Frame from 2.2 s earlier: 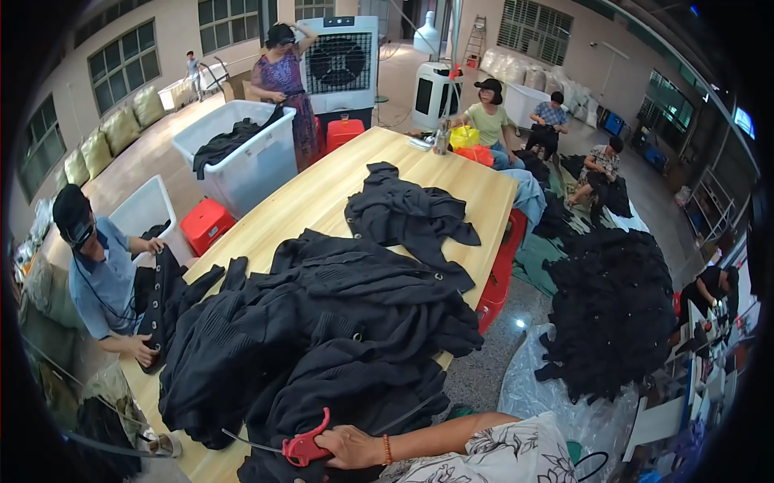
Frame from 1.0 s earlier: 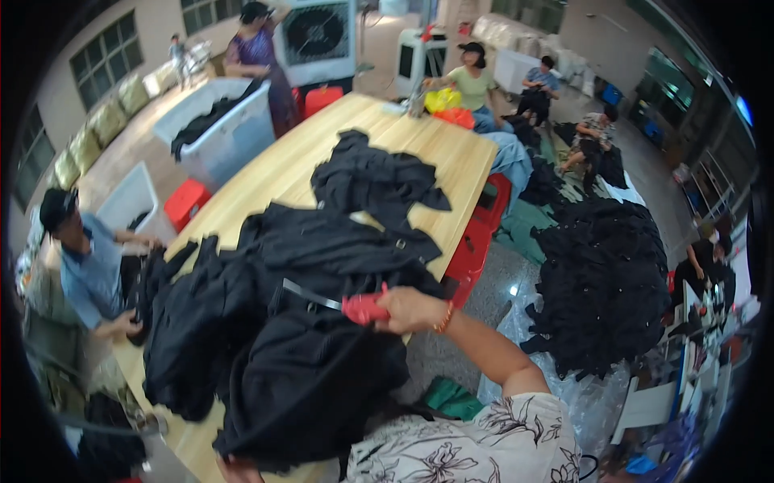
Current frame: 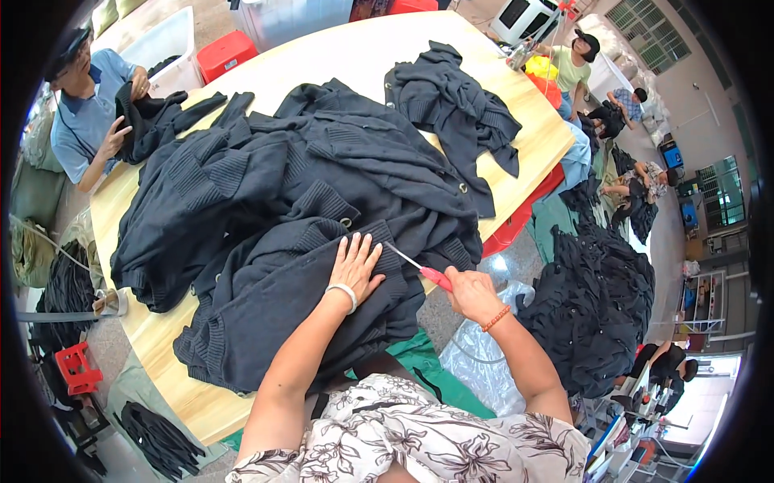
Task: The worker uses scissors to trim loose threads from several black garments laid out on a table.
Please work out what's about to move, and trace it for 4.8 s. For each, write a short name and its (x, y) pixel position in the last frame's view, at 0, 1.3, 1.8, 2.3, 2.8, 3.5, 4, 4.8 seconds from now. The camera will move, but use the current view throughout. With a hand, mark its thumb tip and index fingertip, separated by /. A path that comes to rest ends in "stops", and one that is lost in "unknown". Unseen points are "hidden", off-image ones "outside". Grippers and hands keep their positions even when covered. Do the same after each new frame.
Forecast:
red air blow gun: (435, 278) (277, 353) (325, 307) (331, 309) (327, 318) (305, 394) (293, 323) (287, 191)
black knit cardigan: (296, 302) (249, 317) (243, 322) (251, 315) (292, 309) (329, 332) (293, 391) (135, 215)
left hand: (383, 276)/(380, 244) (225, 342)/(202, 334) (280, 358)/(277, 344) (220, 312)/(209, 306) (213, 297)/(207, 292) (219, 362)/(205, 352) (220, 477)/(203, 465) (102, 260)/(96, 256)
right hand: (450, 286)/(454, 282) (290, 356)/(289, 344) (326, 313)/(324, 301) (339, 313)/(334, 304) (342, 328)/(337, 314) (324, 399)/(309, 388) (314, 376)/(293, 360) (306, 191)/(290, 179)

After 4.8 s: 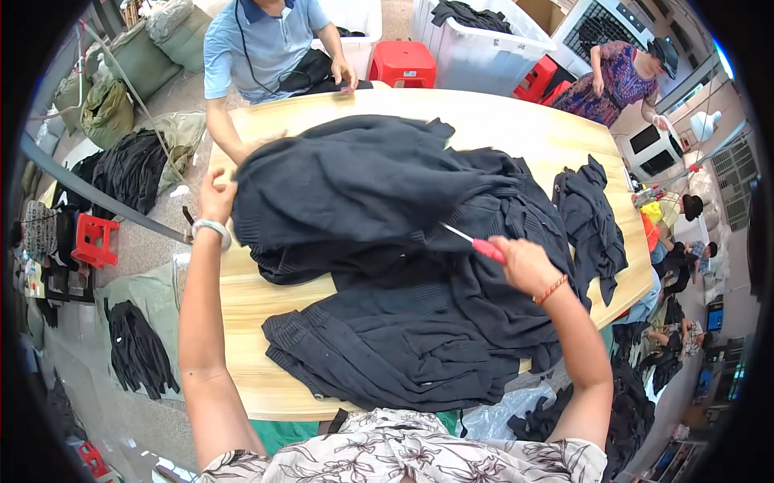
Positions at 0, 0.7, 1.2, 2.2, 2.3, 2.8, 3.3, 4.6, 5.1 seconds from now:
red air blow gun: (487, 250) (487, 371) (498, 358) (425, 388) (396, 387) (426, 392) (436, 399) (481, 414) (499, 413)
black knit cardigan: (357, 187) (329, 122) stops
black knit cardigan: (387, 360) (395, 354) (403, 367) (396, 363) (394, 363) (392, 364) (408, 359) (411, 358) (416, 359)
left hand: (234, 184)/(225, 173) (317, 326)/(337, 303) (295, 305)/(302, 301) (314, 340)/(309, 329) (311, 340)/(305, 328) (341, 356)/(337, 348) (365, 363)/(359, 350) (428, 368)/(431, 364) (462, 373)/(469, 363)
right hand: (505, 260)/(495, 242) (476, 385)/(485, 371) (495, 366)/(500, 355) (435, 394)/(432, 382) (409, 393)/(409, 382) (432, 399)/(435, 388) (444, 403)/(448, 396) (484, 421)/(489, 416) (499, 420)/(504, 415)

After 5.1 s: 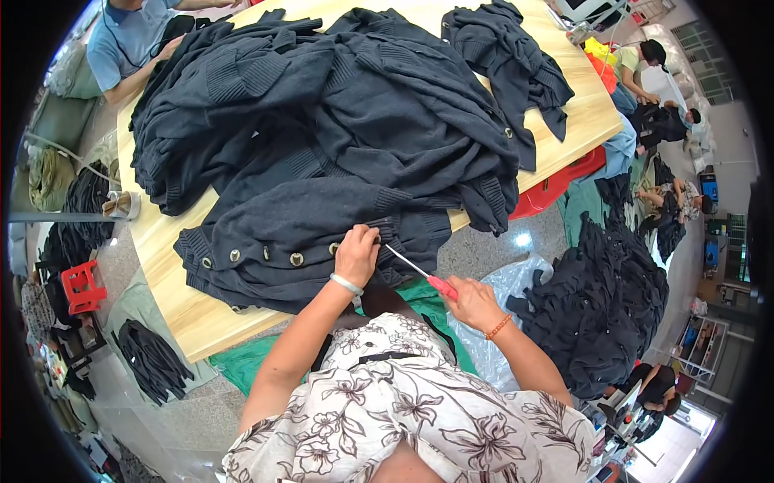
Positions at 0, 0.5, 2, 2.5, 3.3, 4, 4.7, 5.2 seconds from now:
red air blow gun: (441, 287) (428, 279) (414, 177) (452, 233) (339, 241) (273, 245) (242, 265) (323, 283)
black knit cardigan: (308, 242) (299, 250) (306, 247) (299, 244) (286, 248) (288, 252) (304, 247) (291, 248)
left hand: (377, 247)/(377, 232) (323, 254)/(321, 249) (197, 267)/(196, 244) (380, 250)/(386, 216) (286, 251)/(262, 219) (217, 251)/(212, 237) (210, 249)/(190, 240) (206, 256)/(191, 239)
right hand: (442, 296)/(449, 289) (416, 287)/(435, 286) (416, 211)/(416, 207) (465, 240)/(457, 219) (349, 249)/(354, 235) (283, 252)/(289, 240) (259, 267)/(262, 256) (339, 286)/(331, 275)

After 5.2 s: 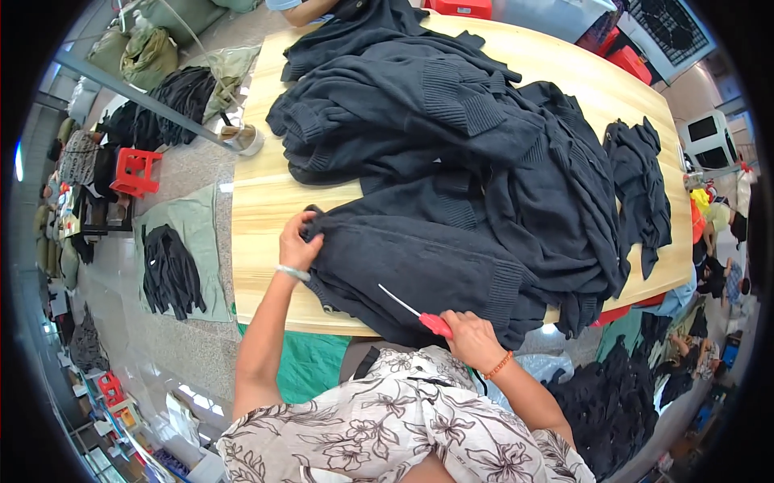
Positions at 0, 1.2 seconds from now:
black knit cardigan: (411, 275) (488, 119)
left hand: (320, 239)/(312, 215) (232, 48)/(232, 10)
right hand: (447, 333)/(445, 320) (593, 217)/(608, 186)

